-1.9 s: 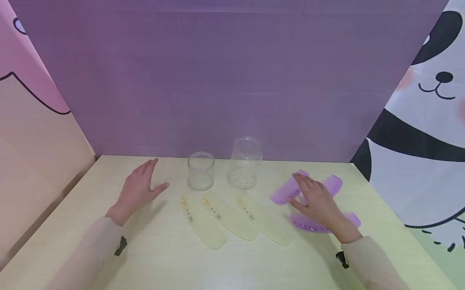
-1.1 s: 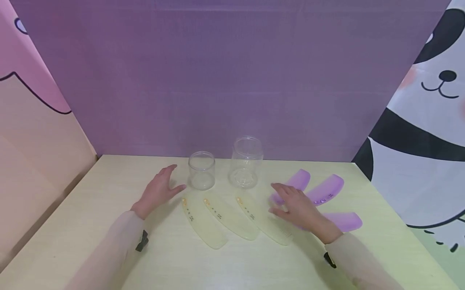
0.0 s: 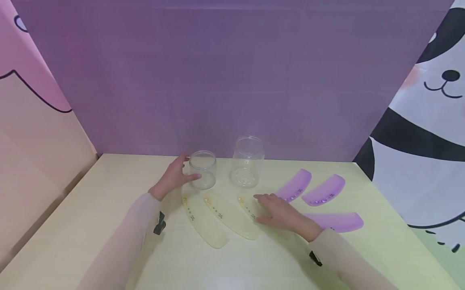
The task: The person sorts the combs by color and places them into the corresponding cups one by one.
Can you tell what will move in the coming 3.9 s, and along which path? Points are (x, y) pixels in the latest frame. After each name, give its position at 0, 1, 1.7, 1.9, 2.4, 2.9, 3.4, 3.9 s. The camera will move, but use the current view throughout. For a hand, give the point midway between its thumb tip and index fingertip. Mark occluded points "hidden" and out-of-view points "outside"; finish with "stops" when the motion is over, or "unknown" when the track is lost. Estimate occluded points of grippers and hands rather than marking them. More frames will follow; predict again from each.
pale yellow comb: (256, 213) (257, 212) (257, 211) (258, 212) (267, 217) (270, 216) (267, 210) (258, 190)
right hand: (264, 205) (261, 205) (261, 203) (262, 203) (263, 198) (265, 195) (265, 188) (261, 175)

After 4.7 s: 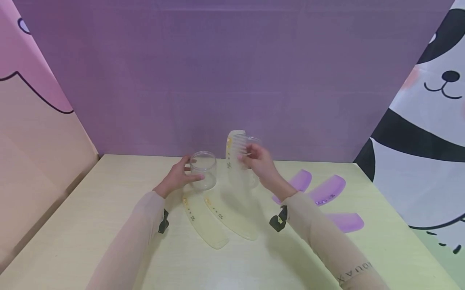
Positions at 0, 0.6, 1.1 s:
pale yellow comb: (239, 169) (227, 151) (219, 135)
right hand: (247, 153) (239, 134) (233, 123)

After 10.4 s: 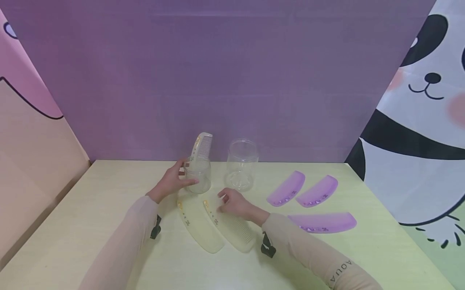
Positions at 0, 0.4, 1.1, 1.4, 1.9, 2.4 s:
pale yellow comb: (229, 224) (229, 223) (230, 203) (228, 185) (223, 163) (218, 142)
right hand: (228, 201) (229, 199) (232, 180) (236, 165) (235, 143) (232, 123)

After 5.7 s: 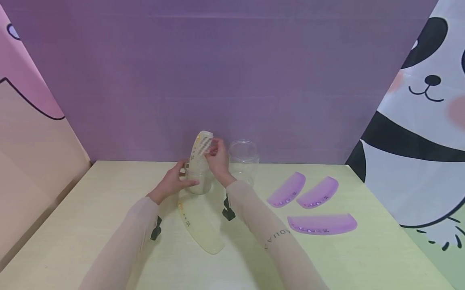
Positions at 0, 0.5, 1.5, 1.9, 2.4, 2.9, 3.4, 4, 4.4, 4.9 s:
right hand: (217, 147) (221, 148) (219, 152) (219, 165) (217, 187) (213, 204) (210, 210) (206, 214) stops

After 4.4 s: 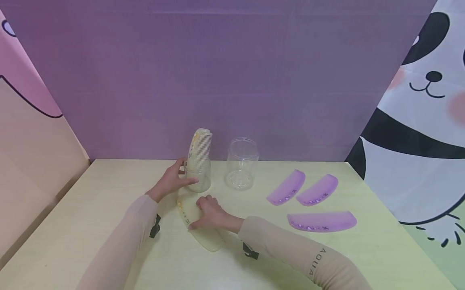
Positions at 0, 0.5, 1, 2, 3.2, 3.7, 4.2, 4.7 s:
pale yellow comb: (199, 226) (199, 226) (198, 225) (199, 224) (214, 206) (214, 182) (214, 162) (212, 147)
right hand: (204, 214) (204, 213) (202, 212) (204, 207) (221, 189) (225, 168) (227, 148) (226, 132)

